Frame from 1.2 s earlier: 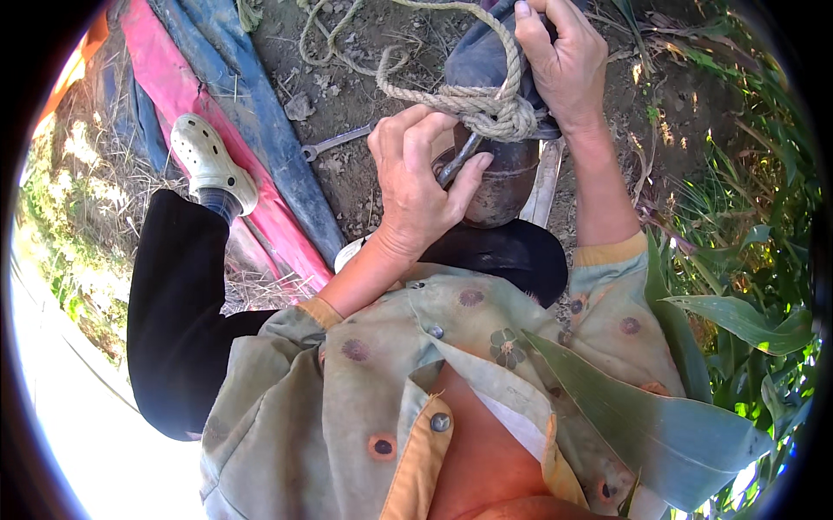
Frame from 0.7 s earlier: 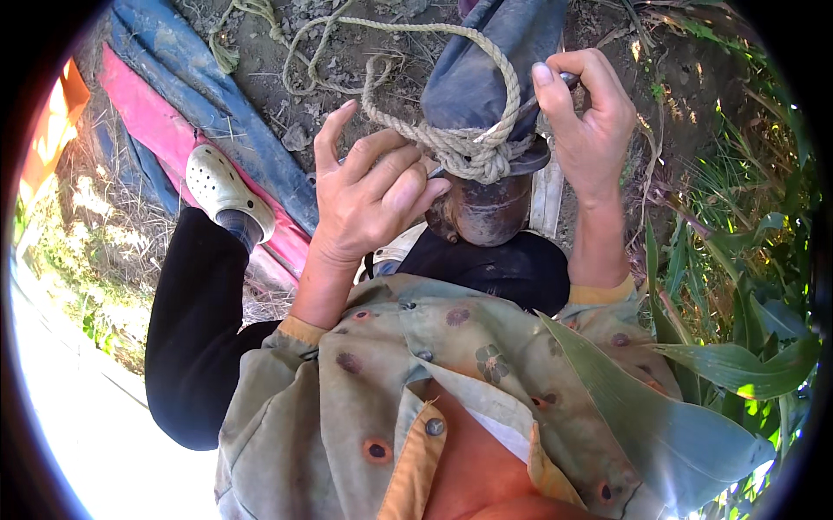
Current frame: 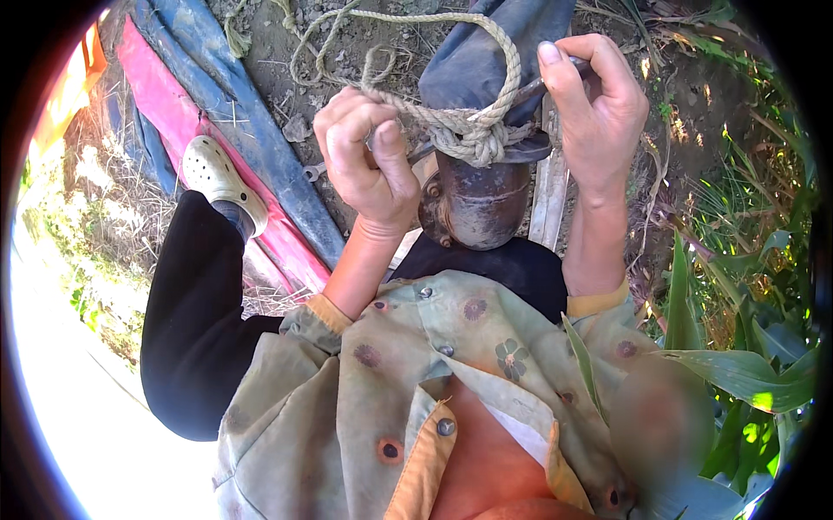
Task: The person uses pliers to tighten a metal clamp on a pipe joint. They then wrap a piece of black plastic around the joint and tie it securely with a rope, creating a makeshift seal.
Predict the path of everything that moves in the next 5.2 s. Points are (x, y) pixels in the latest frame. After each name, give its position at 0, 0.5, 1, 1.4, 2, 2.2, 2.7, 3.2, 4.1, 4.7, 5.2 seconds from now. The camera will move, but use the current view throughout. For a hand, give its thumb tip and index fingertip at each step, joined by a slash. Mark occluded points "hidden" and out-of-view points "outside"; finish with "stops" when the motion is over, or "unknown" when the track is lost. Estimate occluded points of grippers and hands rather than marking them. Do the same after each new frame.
beige twisted rope: (469, 127) (476, 128) (473, 123) (476, 133) (470, 131) (465, 126) (450, 113) (435, 117) (456, 149) (486, 141) (485, 144)
long steel wrench: (500, 109) (508, 121) (503, 118) (505, 111) (490, 111) (480, 103) (459, 101) (451, 143) stops
left hand: (391, 114)/(387, 108) (400, 121)/(385, 86) (419, 133)/(406, 103) (391, 119)/(369, 92) (398, 110)/(377, 90) (407, 109)/(386, 88) (407, 120)/(410, 97) (325, 94)/(352, 103) (471, 140)/(472, 134) (461, 143)/(463, 125) (431, 133)/(428, 116)
right hand: (543, 50)/(553, 56) (550, 65)/(558, 78) (512, 10)/(498, 7) (586, 41)/(581, 30) (579, 181)/(571, 190) (573, 212)/(570, 212) (530, 215)/(534, 215) (525, 177)/(534, 184) (576, 114)/(564, 100) outside outside

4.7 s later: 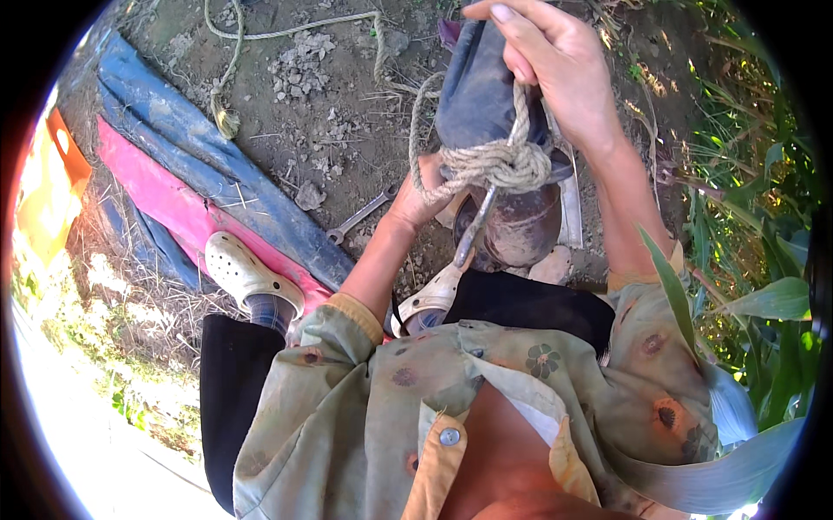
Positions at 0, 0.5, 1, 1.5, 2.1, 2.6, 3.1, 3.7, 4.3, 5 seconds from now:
beige twisted rope: (501, 162) (505, 167) (476, 141) (416, 153) (464, 165) (505, 163) (466, 162) (472, 167) (496, 171) (487, 141)
left hand: (472, 169)/(466, 151) (444, 168)/(436, 153) (419, 168)/(414, 151) (401, 164)/(397, 168) (421, 130)/(406, 14) (347, 181)/(308, 206) (339, 202)/(322, 208) (467, 163)/(447, 124) (476, 136)/(479, 105) (445, 150)/(435, 142)
right hand: (500, 11)/(475, 18) (519, 6)/(494, 13) (567, 40)/(541, 23) (409, 144)/(395, 139) (406, 59)/(399, 77) (657, 25)/(640, 53) (554, 65)/(552, 78) (493, 67)/(491, 77) (475, 105)/(459, 123) (583, 131)/(572, 136)

